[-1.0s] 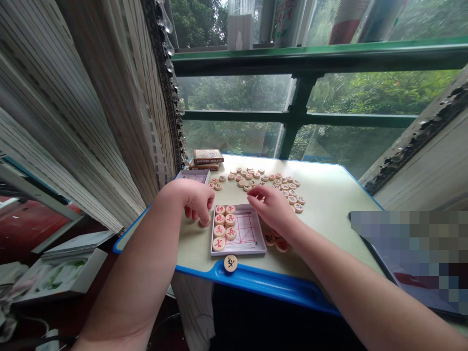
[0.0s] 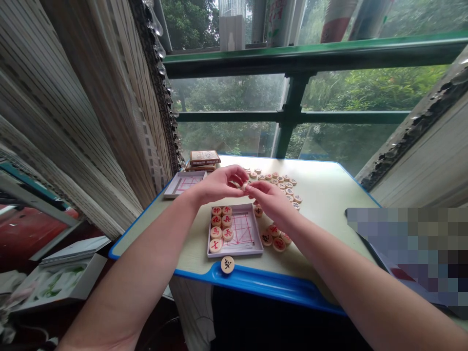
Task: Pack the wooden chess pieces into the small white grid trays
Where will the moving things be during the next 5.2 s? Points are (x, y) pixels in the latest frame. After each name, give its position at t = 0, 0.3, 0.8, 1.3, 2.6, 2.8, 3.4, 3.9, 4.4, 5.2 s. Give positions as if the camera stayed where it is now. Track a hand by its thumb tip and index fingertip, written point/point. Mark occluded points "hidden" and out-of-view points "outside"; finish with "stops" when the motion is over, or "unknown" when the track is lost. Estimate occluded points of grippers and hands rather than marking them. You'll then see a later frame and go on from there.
wooden chess piece with red character: (245, 185) (246, 184) (246, 187) (238, 232) (228, 232) stops
left hand: (246, 195)/(247, 181) (245, 190)/(247, 177) (245, 189)/(245, 184) (242, 186)/(241, 184) (241, 201)/(243, 199) (242, 201)/(243, 198) (243, 203)/(242, 199) (247, 193)/(242, 195) (242, 180)/(235, 188) (239, 179)/(234, 186)
right hand: (244, 186)/(242, 189) (246, 185)/(245, 188) (246, 188)/(246, 193) (244, 231)/(248, 235) (228, 238)/(239, 235) (227, 237)/(238, 234) (229, 236)/(238, 235) (228, 237)/(238, 234) (235, 211)/(243, 218) (275, 207)/(272, 202)

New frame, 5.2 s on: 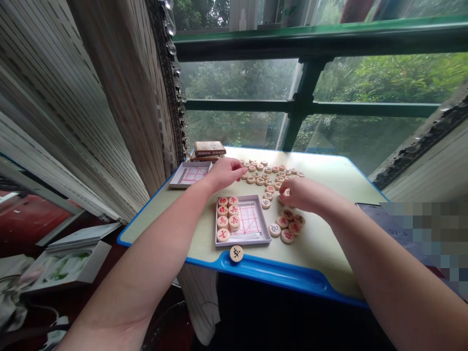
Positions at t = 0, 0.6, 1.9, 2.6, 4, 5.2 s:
left hand: (248, 170)/(243, 177) (249, 169)/(243, 176) (230, 166)/(231, 164) (251, 173)/(243, 181) (238, 178)/(245, 175) (246, 175)/(249, 169)
right hand: (284, 200)/(281, 194) (282, 200)/(278, 195) (266, 190)/(262, 187) (262, 188)/(262, 189) (256, 190)/(251, 186) (268, 182)/(262, 180)

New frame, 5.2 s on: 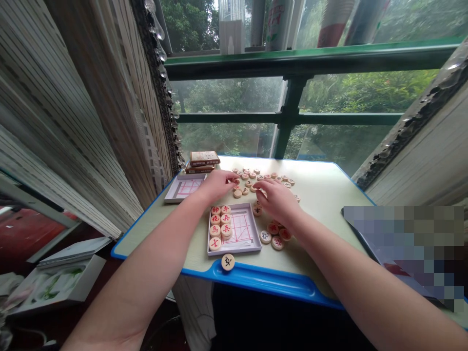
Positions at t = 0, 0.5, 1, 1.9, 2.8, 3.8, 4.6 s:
wooden chess piece with red character: hidden hidden (241, 180) (237, 174) (237, 173) (236, 173) (223, 231)
left hand: (237, 184)/(241, 178) (228, 177)/(235, 174) (232, 181)/(237, 178) (234, 173)/(232, 167) (238, 173)/(235, 170) (235, 173)/(232, 169) (238, 167)/(234, 166)
right hand: (258, 190)/(252, 188) (244, 177)/(244, 177) (240, 182)/(240, 177) (238, 177)/(236, 176) (237, 175)/(232, 174) (236, 174)/(237, 172) (231, 245)/(227, 241)

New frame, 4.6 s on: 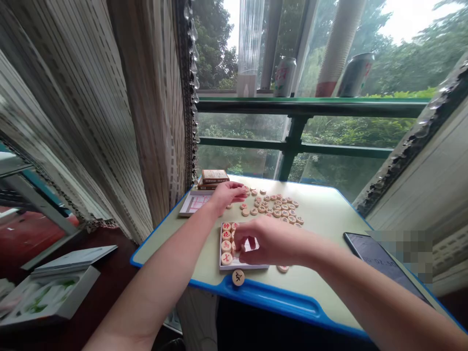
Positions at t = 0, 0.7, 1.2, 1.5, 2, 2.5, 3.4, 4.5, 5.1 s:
wooden chess piece with red character: (238, 246) (244, 264) (247, 263) (245, 259) (246, 253) (245, 250) (244, 248) (241, 253) (238, 253)
wooden chess piece with red character: (246, 189) (249, 196) (250, 195) stops
left hand: (248, 189)/(244, 187) (250, 194)/(247, 195) (255, 200)/(251, 199) (255, 199)/(251, 198) (254, 197)/(251, 195) (254, 196)/(250, 193) (252, 197)/(249, 194) (252, 198)/(250, 195) (257, 203)/(254, 198)
right hand: (245, 259)/(242, 255) (247, 269)/(247, 266) (249, 267)/(252, 265) (246, 264)/(248, 263) (246, 257)/(247, 259) (244, 254)/(246, 256) (245, 249)/(241, 250) (248, 252)/(243, 254) (246, 251)/(243, 254)

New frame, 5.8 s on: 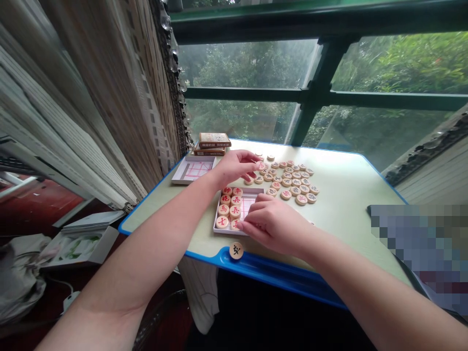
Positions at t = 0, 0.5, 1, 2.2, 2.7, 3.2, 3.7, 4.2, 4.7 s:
wooden chess piece with red character: (260, 163) (260, 163) (265, 176) (243, 207) (234, 223) (233, 223) (233, 223) (231, 229) (231, 229)
left hand: (264, 167)/(261, 162) (264, 167)/(261, 161) (262, 181)/(266, 171) (250, 165)/(255, 161) (251, 163)/(253, 162) (251, 162)/(252, 162) (251, 163)/(252, 163) (252, 164)/(252, 164) (268, 182)/(263, 183)
right hand: (240, 222)/(256, 237) (241, 222)/(256, 238) (266, 181)/(267, 182) (246, 211)/(241, 205) (240, 229)/(239, 226) (240, 224)/(237, 227) (240, 223)/(235, 225) (248, 212)/(247, 218) (291, 175)/(288, 173)

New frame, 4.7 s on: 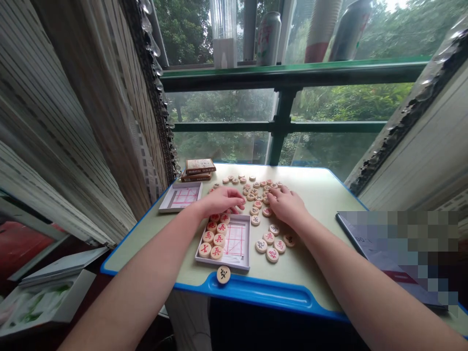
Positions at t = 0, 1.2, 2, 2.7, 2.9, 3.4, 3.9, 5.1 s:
wooden chess piece with black character: (224, 274) (224, 274) (224, 274) (225, 274) (229, 254) (269, 206) hidden hidden
left hand: (247, 201)/(245, 203) (217, 189)/(225, 180) (219, 192)/(228, 188) (220, 192)/(227, 190) (218, 192)/(226, 188) (222, 191)/(226, 189) (226, 193)/(229, 191) (224, 185)/(226, 183)
right hand: (268, 193)/(267, 190) (279, 183)/(278, 180) (262, 194)/(263, 190) (229, 284)/(216, 279) (231, 263)/(223, 252) (259, 213)/(258, 210) (258, 217)/(252, 214) (273, 191)/(277, 182)

